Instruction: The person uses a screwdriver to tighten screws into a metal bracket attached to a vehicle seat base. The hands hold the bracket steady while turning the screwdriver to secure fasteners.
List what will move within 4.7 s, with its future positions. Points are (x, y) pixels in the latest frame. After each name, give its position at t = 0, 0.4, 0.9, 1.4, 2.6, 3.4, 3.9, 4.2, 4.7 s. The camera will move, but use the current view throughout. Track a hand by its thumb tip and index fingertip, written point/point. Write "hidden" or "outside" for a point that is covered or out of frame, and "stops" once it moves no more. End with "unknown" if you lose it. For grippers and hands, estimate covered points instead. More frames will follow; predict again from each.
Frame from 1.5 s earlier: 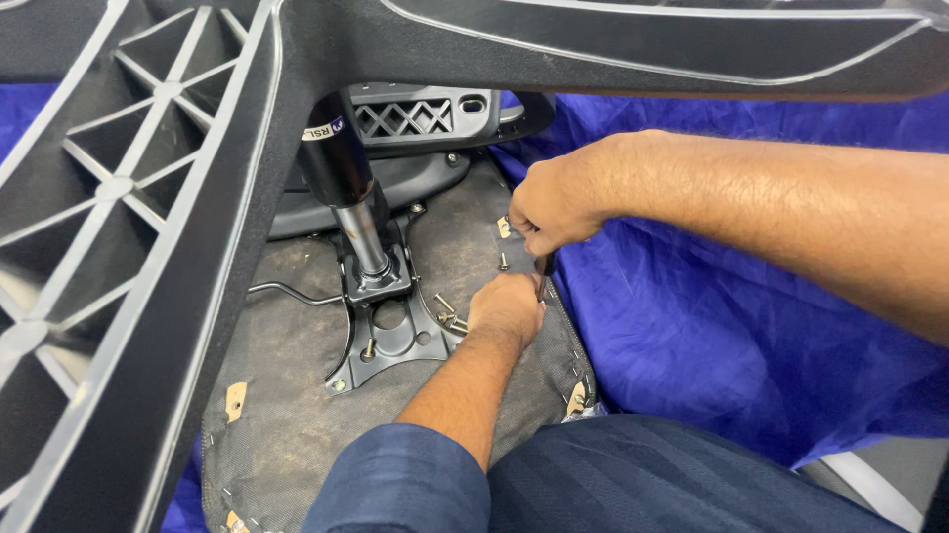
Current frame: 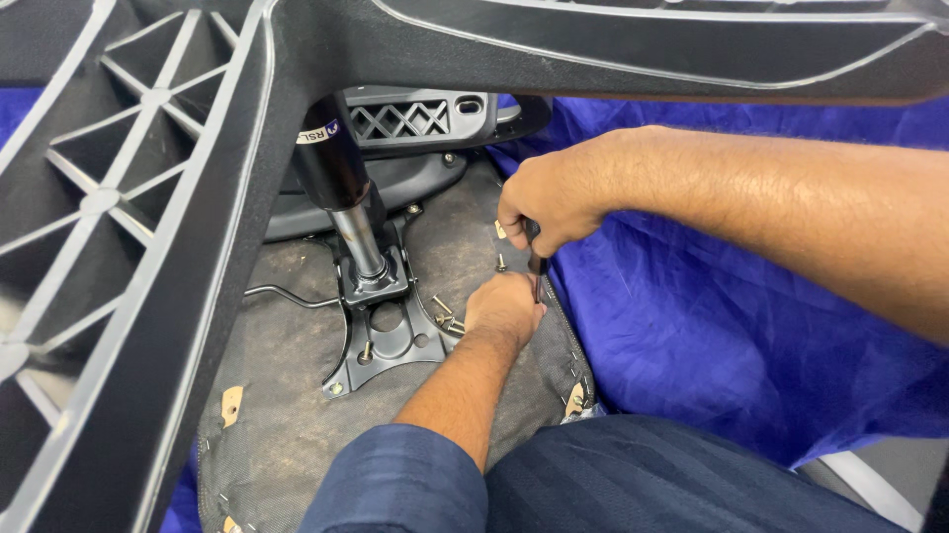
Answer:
right hand: (546, 259)/(529, 244) (534, 258)/(515, 245) (538, 270)/(509, 244) (530, 260)/(514, 237) (513, 251)/(532, 240) (535, 257)/(513, 246) (525, 257)/(527, 253) (538, 267)/(504, 250) (539, 266)/(497, 244)

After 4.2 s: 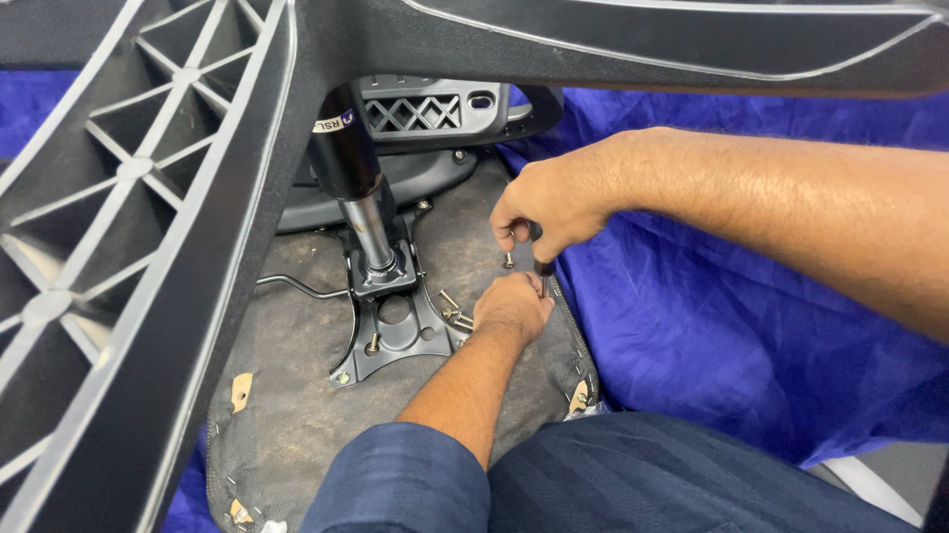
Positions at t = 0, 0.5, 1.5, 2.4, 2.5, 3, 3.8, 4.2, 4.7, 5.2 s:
right hand: (546, 264)/(512, 245) (547, 263)/(505, 239) (537, 253)/(537, 236) (554, 267)/(532, 246) stops

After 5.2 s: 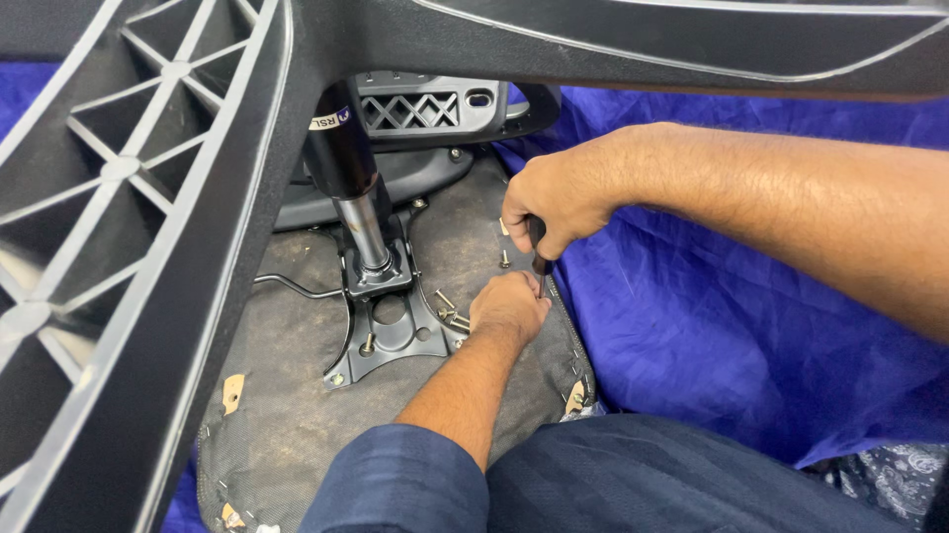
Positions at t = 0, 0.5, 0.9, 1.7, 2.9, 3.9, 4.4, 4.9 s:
right hand: (552, 261)/(531, 247) (553, 263)/(532, 248) (552, 264)/(531, 248) (552, 262)/(531, 248) (528, 261)/(540, 243) (558, 261)/(534, 244) (550, 248)/(518, 231) (515, 245)/(503, 242)

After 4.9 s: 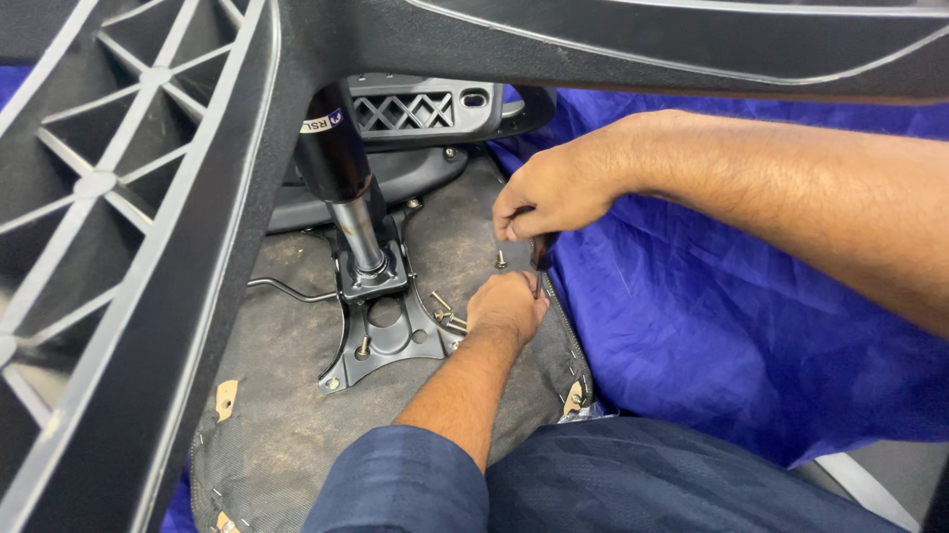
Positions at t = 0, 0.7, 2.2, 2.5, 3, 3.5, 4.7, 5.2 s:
right hand: (513, 245)/(500, 242) (524, 248)/(517, 238) (526, 256)/(506, 258) (550, 262)/(506, 258) (549, 272)/(505, 267) (546, 271)/(510, 270) (534, 248)/(531, 228) (517, 238)/(513, 231)

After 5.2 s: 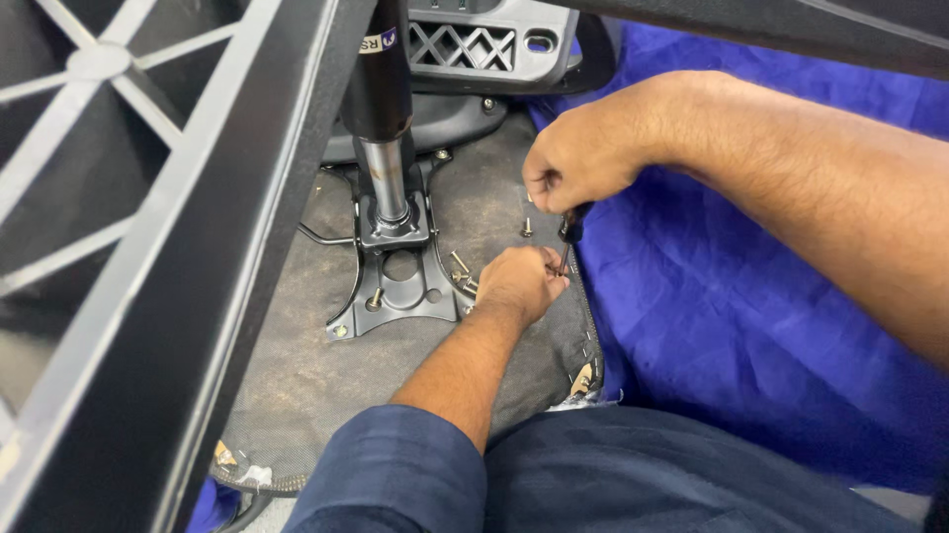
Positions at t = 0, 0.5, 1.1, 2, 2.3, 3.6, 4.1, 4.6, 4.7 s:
black-handled screwdriver: (571, 224) (565, 215) (562, 205) (580, 206) (580, 210) (575, 218) (585, 219) stops
left hand: (564, 284)/(560, 276) (567, 270)/(567, 255) (570, 269)/(564, 262) (548, 287)/(561, 267) (544, 285)/(563, 262) (561, 315)/(562, 274) (562, 317)/(563, 278) stops
right hand: (553, 214)/(548, 206) (563, 216)/(541, 198) (540, 206)/(549, 193) (600, 107)/(571, 154) (580, 145)/(580, 144) (580, 162)/(558, 164) (594, 150)/(588, 156) (602, 149)/(573, 159) (607, 146)/(577, 162)

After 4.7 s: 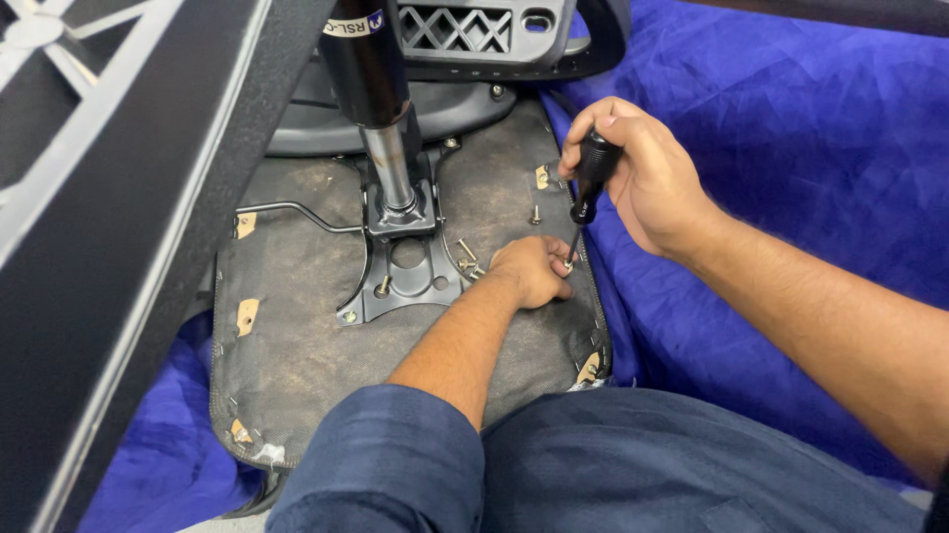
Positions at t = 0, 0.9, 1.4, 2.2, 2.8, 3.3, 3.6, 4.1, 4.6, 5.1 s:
left hand: (570, 297)/(570, 266) (573, 296)/(568, 268) (573, 293)/(571, 268) (578, 292)/(573, 269) (575, 274)/(570, 268) stops
right hand: (607, 119)/(576, 137) (588, 126)/(572, 134) (602, 121)/(581, 131) (592, 129)/(565, 137) (599, 126)/(586, 130) (600, 128)/(569, 135) (595, 123)/(575, 127) (589, 132)/(565, 138) stops

